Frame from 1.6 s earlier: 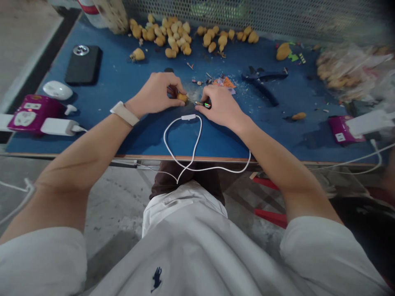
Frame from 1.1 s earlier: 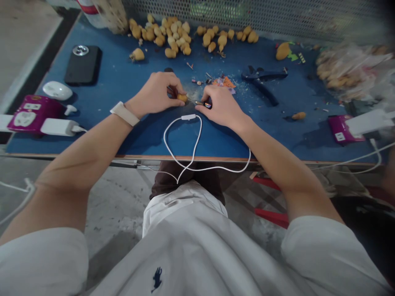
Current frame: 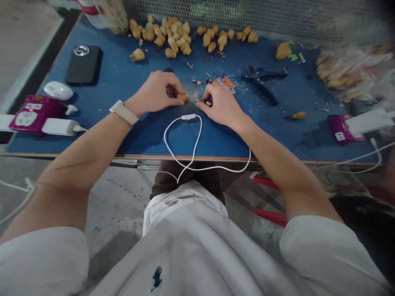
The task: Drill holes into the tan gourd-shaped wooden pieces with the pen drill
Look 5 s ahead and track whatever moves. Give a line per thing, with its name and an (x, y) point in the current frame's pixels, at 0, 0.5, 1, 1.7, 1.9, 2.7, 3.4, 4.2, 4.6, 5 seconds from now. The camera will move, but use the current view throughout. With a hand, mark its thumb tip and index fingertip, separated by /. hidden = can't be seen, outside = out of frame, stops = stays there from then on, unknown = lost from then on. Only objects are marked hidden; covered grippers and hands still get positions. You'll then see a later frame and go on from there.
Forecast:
black corded pen drill: (209, 104) (209, 105) (209, 106) (220, 95) (217, 95) (218, 95) (213, 94) (208, 100) stops
left hand: (192, 104)/(182, 96) (190, 102)/(182, 96) (188, 101)/(180, 95) (182, 98)/(181, 92) (184, 97)/(185, 91) (189, 120)/(183, 120) (190, 92)/(192, 92) (197, 97)/(195, 99) stops
right hand: (190, 105)/(202, 103) (191, 108)/(200, 105) (191, 110)/(199, 106) (205, 98)/(211, 95) (204, 96)/(209, 94) (209, 99)/(210, 92) (205, 98)/(204, 96) (191, 105)/(191, 96) (196, 105)/(194, 102) (189, 108)/(193, 98)

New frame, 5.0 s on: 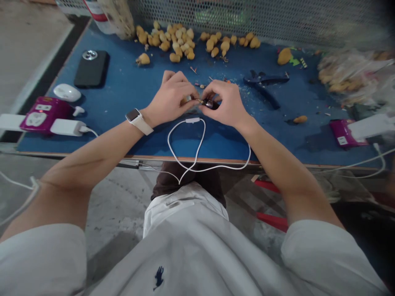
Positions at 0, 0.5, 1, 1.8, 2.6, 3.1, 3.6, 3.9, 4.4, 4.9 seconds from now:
black corded pen drill: (212, 104) (215, 101) (217, 101) (229, 86) hidden hidden (239, 104) stops
small metal pin fitting: hidden hidden hidden (202, 86) (198, 86) (197, 89) (192, 89) stops
left hand: (200, 101)/(196, 103) (200, 99)/(195, 102) (202, 101)/(198, 102) (201, 85)/(196, 84) (189, 106)/(188, 97) (193, 104)/(189, 95) (194, 101)/(190, 95) (195, 100)/(191, 95) (193, 101)/(187, 94) (191, 101)/(188, 96)
right hand: (192, 110)/(196, 100) (196, 108)/(201, 99) (197, 109)/(201, 98) (209, 86)/(217, 84) (193, 90)/(200, 92) (192, 97)/(197, 95) (185, 92)/(188, 91) (185, 94)/(184, 93) (182, 94)/(185, 92) (180, 94)/(187, 89)

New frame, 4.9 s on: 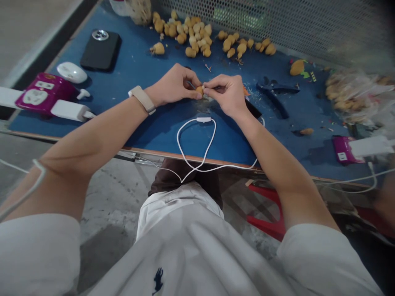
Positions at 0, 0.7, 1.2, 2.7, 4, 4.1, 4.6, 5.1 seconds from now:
black corded pen drill: (252, 109) (252, 109) (252, 109) (229, 107) stops
small metal pin fitting: (204, 87) (210, 85) (224, 90) hidden hidden hidden hidden hidden
left hand: (203, 99)/(199, 93) (202, 100)/(197, 92) (198, 107)/(196, 94) (197, 102)/(196, 103) stops
right hand: (194, 90)/(198, 86) (202, 83)/(206, 82) (220, 98)/(221, 89) (215, 114)/(214, 111) stops

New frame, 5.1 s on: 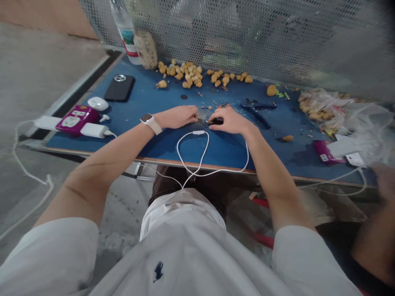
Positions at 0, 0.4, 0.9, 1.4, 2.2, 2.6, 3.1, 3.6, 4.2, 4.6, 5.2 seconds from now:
black corded pen drill: (217, 122) (217, 122) (216, 122) (217, 120) (217, 119) (217, 119) (226, 123) (226, 123) (226, 123) (220, 119) (221, 113)
left hand: (195, 120)/(194, 120) (195, 120)/(195, 120) (198, 121)/(198, 120) (199, 133)/(195, 135) (200, 132)/(196, 130) (201, 132)/(196, 131) (201, 126)/(197, 130) (204, 126)/(197, 124) (198, 134)/(196, 132) (200, 133)/(197, 133) (201, 131)/(196, 131)
right hand: (208, 127)/(206, 125) (208, 127)/(207, 126) (206, 128)/(204, 126) (207, 125)/(208, 123) (208, 124)/(207, 122) (208, 123)/(208, 121) (111, 97)/(99, 90) unknown

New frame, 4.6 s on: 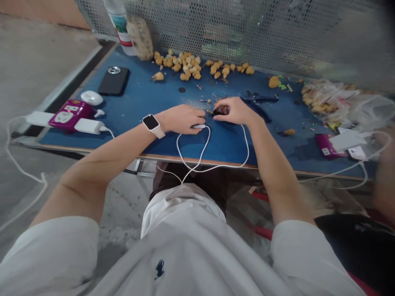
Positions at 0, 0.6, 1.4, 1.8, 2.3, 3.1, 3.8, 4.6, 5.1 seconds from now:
black corded pen drill: (220, 113) (221, 107) (221, 106) (218, 108) (212, 109) stops
left hand: (199, 128)/(196, 128) (200, 126)/(195, 127) (191, 103)/(194, 98) (199, 112)/(191, 100) (198, 112)/(187, 101) (198, 114)/(187, 104) (200, 112)/(188, 103) stops
right hand: (211, 120)/(212, 114) (211, 113)/(211, 109) (211, 111)/(212, 109) (206, 112)/(206, 108) (202, 110)/(201, 109) stops

